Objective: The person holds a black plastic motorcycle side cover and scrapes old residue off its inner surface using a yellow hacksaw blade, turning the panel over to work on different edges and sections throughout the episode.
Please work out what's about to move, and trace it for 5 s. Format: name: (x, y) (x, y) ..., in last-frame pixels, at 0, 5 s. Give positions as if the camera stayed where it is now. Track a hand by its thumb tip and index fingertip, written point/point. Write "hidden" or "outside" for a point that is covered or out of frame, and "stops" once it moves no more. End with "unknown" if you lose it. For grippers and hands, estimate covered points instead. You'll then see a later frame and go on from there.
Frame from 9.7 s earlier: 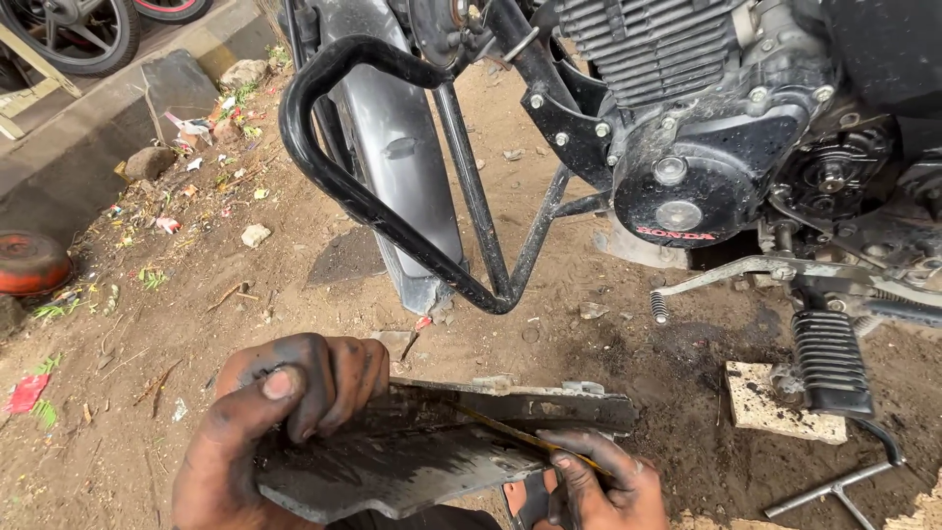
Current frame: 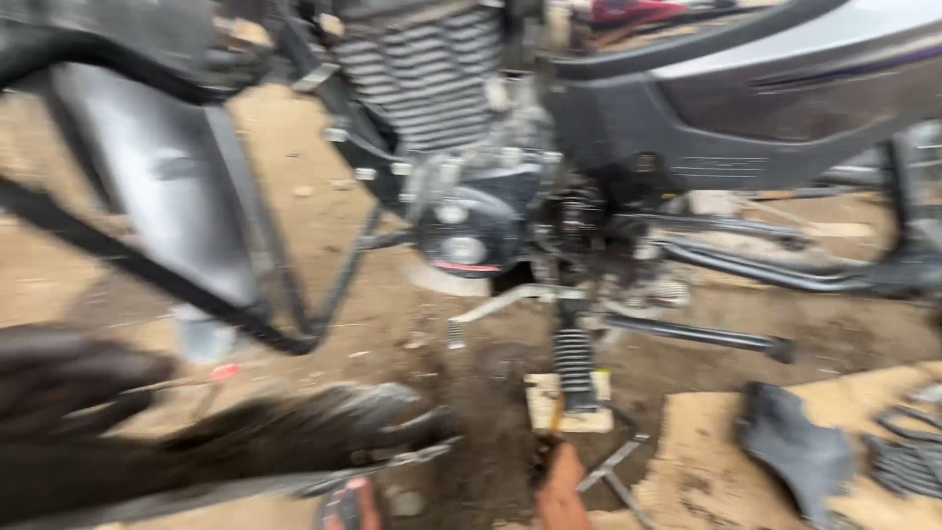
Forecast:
yellow hacksaw blade: (556, 417) (402, 474)
right hand: (547, 473)/(540, 470) (432, 485)/(421, 472)

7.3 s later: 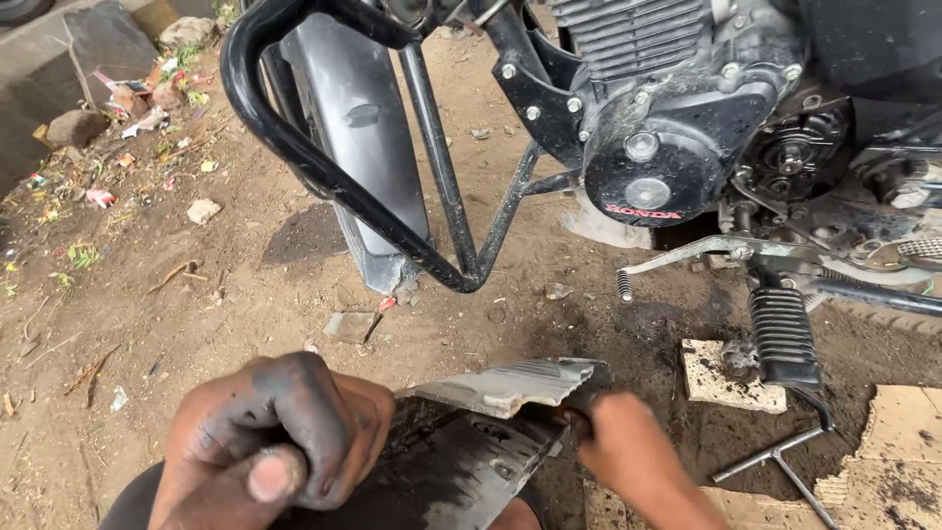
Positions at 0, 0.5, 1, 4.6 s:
black plastic motorcycle cover: (449, 449) (479, 442) (495, 441) outside
yellow hacksaw blade: (559, 417) (586, 461) (583, 481) hidden
left hand: (263, 458)/(308, 479) outside outside outside/(849, 475)
right hand: (581, 425)/(561, 415) (664, 499)/(646, 489) (653, 515)/(619, 492) outside

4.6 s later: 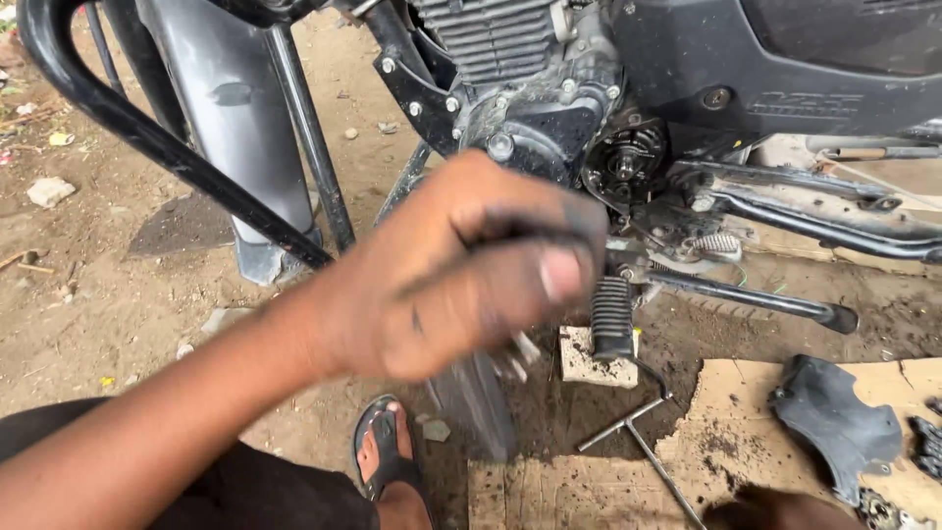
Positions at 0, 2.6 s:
right hand: (738, 519)/(723, 501) (460, 379)/(463, 376)

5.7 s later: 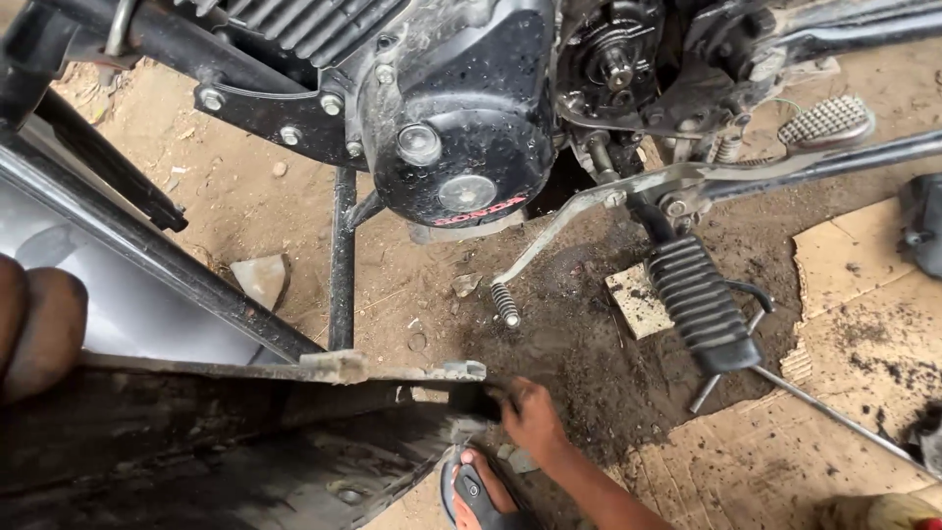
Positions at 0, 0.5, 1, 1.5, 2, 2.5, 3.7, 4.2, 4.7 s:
black plastic motorcycle cover: hidden (236, 453) (256, 355) outside outside hidden (31, 518) outside outside
yellow hacksaw blade: hidden hidden hidden (508, 365) (491, 397) (570, 335) (551, 319) (532, 330) (566, 355)
right hand: (502, 399)/(494, 389) (492, 392)/(495, 387) (502, 384)/(510, 379) (506, 365)/(508, 363) (508, 402)/(487, 389) (568, 334)/(580, 348) (552, 328)/(551, 328) (538, 342)/(535, 327) (554, 354)/(557, 330)

